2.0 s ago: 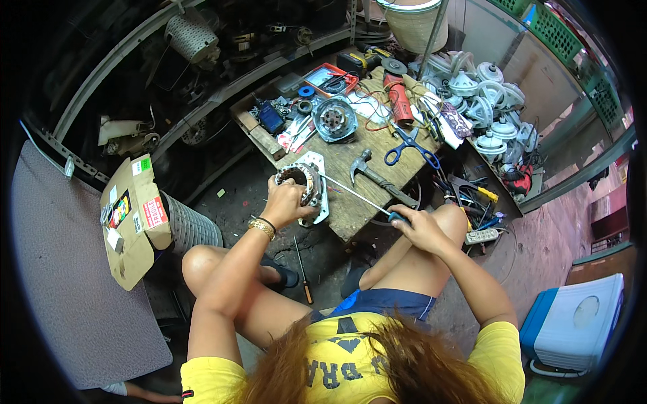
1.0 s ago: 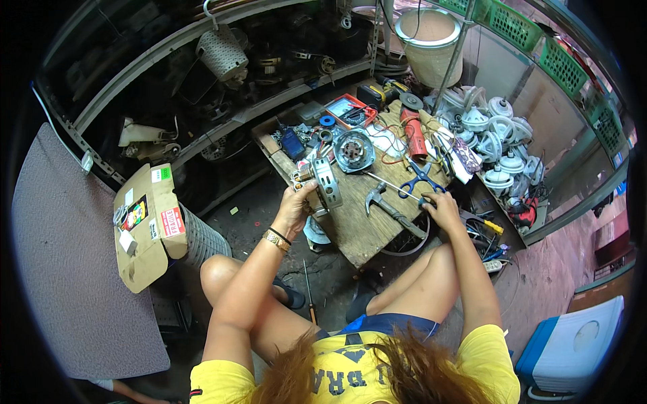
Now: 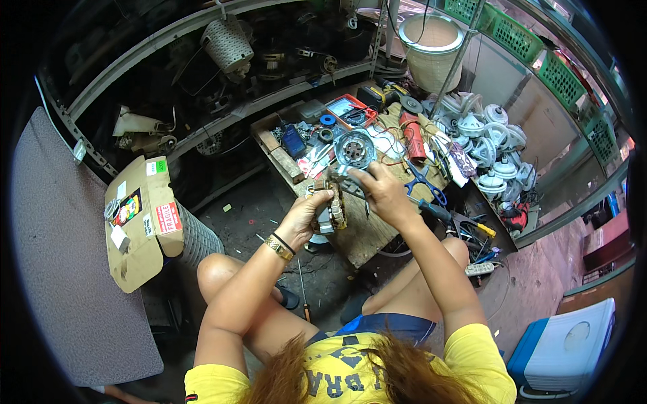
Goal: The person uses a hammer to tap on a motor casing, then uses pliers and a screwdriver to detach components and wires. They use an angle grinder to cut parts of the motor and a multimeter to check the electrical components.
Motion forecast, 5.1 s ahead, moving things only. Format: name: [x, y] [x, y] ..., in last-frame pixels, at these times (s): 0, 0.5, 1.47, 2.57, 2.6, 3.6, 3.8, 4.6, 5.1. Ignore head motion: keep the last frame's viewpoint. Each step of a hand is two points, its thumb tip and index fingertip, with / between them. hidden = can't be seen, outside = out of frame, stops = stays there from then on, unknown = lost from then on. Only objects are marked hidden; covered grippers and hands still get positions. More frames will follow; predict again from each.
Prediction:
motor stator with copper windings: [328, 207] [329, 208] [298, 202] [241, 216] [241, 216] [250, 208] stops
triangular metal motor cover: [353, 183] [371, 148] [331, 202] stops
smartphone in purple patterned case: [462, 160] [462, 160] [462, 160] [458, 154] [458, 153] [478, 163] [483, 161] [462, 153] [466, 163]
left hand: [331, 191]/[335, 190] [324, 188]/[334, 187] [287, 180]/[297, 179] [219, 200]/[234, 196] [219, 200]/[233, 196] [233, 193]/[247, 188] stops
right hand: [372, 183]/[353, 167] [391, 143]/[399, 129] [409, 199]/[413, 189] [453, 163]/[467, 157] [453, 163]/[467, 157] [491, 159]/[474, 159] [500, 158]/[476, 152] [460, 160]/[473, 159] [444, 164]/[450, 160]

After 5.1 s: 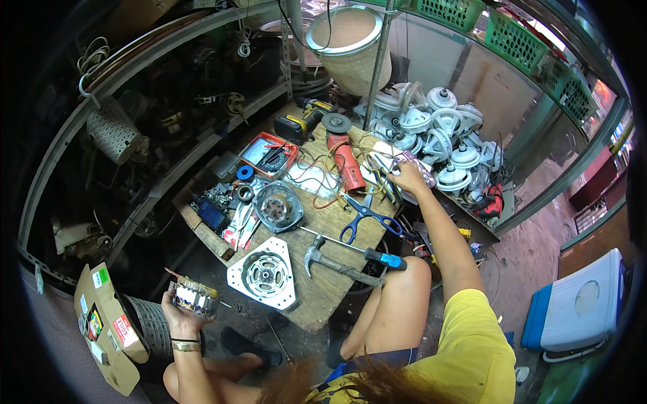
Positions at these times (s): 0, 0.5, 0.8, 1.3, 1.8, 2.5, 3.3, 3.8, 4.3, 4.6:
motor stator with copper windings: [195, 297] [196, 296] [196, 299] [198, 301] [202, 287] [208, 280] [204, 295] [255, 308] [174, 246] hidden
pliers with worn yellow handles: [383, 178] [384, 175] [421, 207] [454, 229] hidden hidden hidden hidden hidden hidden
left hand: [172, 289]/[184, 281] [174, 286]/[186, 279] [175, 286]/[186, 279] [176, 290]/[188, 283] [179, 280]/[192, 268] [170, 276]/[195, 259] [185, 279]/[194, 289] [238, 292]/[246, 300] [191, 252]/[185, 249] [174, 242]/[173, 239]
right hand: [390, 177]/[397, 170] [398, 176]/[403, 164] [441, 204]/[443, 189] [462, 232]/[462, 222] [430, 213]/[429, 199] [280, 282]/[277, 260] [305, 279]/[303, 257] [311, 281]/[311, 257] [311, 285]/[315, 261] [310, 289]/[316, 262]

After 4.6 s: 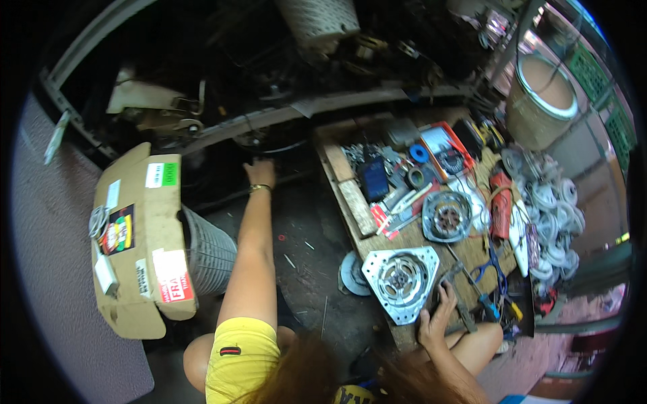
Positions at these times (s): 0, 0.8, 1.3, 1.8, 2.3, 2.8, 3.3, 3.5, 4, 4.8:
triangular metal motor cover: [401, 281] [401, 281] [402, 280] [416, 298] [369, 248] [363, 252] [407, 306] [405, 305] [390, 328] [401, 348]
round motor cover with rotor: [446, 216] [446, 216] [446, 216] [446, 216] [439, 206] [485, 227] [516, 277] [533, 307] [532, 306] [477, 358]
left hand: [269, 167]/[269, 163] [315, 215]/[308, 216] [365, 247]/[359, 236] [374, 247]/[375, 240] [274, 202]/[302, 187] [264, 208]/[308, 182] [274, 216]/[343, 194] [278, 229]/[353, 201] [318, 239]/[376, 218] [346, 253]/[400, 240]
right hand: [422, 308]/[440, 286] [416, 297]/[437, 276] [420, 293]/[440, 275] [456, 226]/[471, 218] [441, 205]/[452, 197] [490, 225]/[473, 207] [512, 271]/[488, 244] [531, 296]/[515, 254] [538, 286]/[524, 246] [453, 322]/[470, 305]

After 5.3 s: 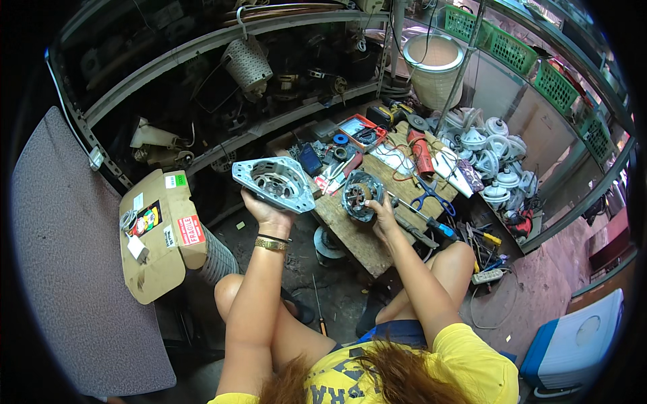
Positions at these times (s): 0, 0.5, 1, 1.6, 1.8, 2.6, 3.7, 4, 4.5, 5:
triangular metal motor cover: [274, 184] [286, 188] [289, 184] [290, 186] [293, 186] [294, 185] stops
round motor cover with rotor: [362, 196] [341, 181] stops
small dark blue oil bottle: [308, 160] [308, 160] [308, 153] [367, 154] [376, 166] [375, 163] [374, 166] [379, 168] [396, 160] [393, 166]
left hand: [244, 180]/[266, 161] [254, 183]/[275, 166] [258, 181]/[279, 164] [259, 180]/[282, 162] [262, 180]/[285, 163] [264, 178]/[287, 163] [265, 179]/[287, 163] [265, 179]/[288, 162] [268, 180]/[292, 163] [271, 178]/[293, 164]
right hand: [367, 198]/[371, 184] [363, 176]/[357, 168] [304, 162]/[314, 145] [380, 154]/[368, 148] [389, 165]/[378, 160] [382, 169]/[374, 167] [382, 171]/[374, 169] [387, 170]/[379, 167] [401, 168]/[397, 155] [401, 176]/[396, 159]

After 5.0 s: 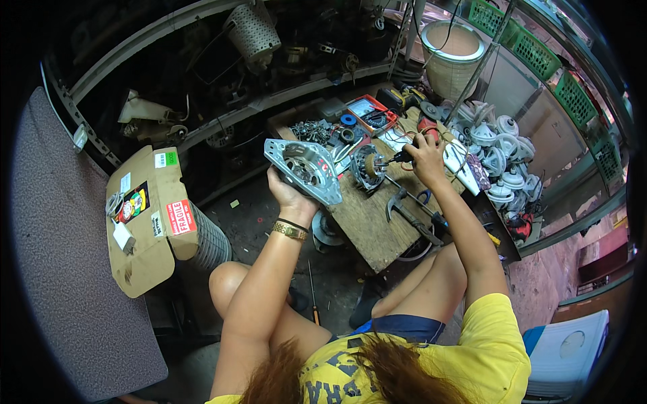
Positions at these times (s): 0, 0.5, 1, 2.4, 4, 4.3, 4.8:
triangular metal motor cover: [303, 171] [320, 169] [322, 174] [308, 177] [297, 173] [293, 172] [326, 179]
round motor cover with rotor: [368, 168] [368, 168] [368, 168] [368, 168] [368, 168] [368, 168] [400, 157]
small dark blue oil bottle: [406, 156] [400, 148] [356, 155] [359, 148] hidden hidden hidden
left hand: [273, 160]/[299, 145] [288, 158]/[314, 144] [292, 162]/[318, 150] [280, 167]/[304, 152] [264, 166]/[287, 149] [261, 165]/[286, 147] [296, 169]/[321, 155]
right hand: [411, 166]/[408, 148] [400, 158]/[400, 136] [370, 160]/[354, 151] [360, 158]/[358, 136] [351, 175]/[354, 167] [368, 170]/[371, 163] [428, 142]/[415, 142]

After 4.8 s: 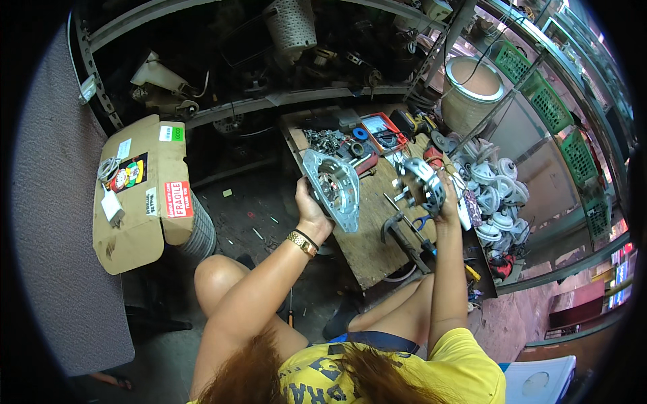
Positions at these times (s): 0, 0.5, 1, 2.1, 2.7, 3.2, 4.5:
triangular metal motor cover: [333, 189] [357, 190] [356, 189] [357, 207] [360, 207] [365, 203] [357, 222]
round motor cover with rotor: [421, 186] [386, 179] [373, 182] [381, 210] [377, 217] [365, 221] [383, 222]
left hand: [304, 173]/[332, 164] [326, 171]/[356, 164] [327, 169]/[354, 164] [344, 167]/[378, 172] [346, 176]/[375, 177] [352, 171]/[380, 174] [369, 216]/[358, 204]
right hand: [436, 172]/[424, 170] [418, 163]/[406, 166] [410, 163]/[398, 167] [380, 236]/[383, 181] [392, 195]/[392, 170] [406, 208]/[401, 165] [397, 196]/[379, 206]

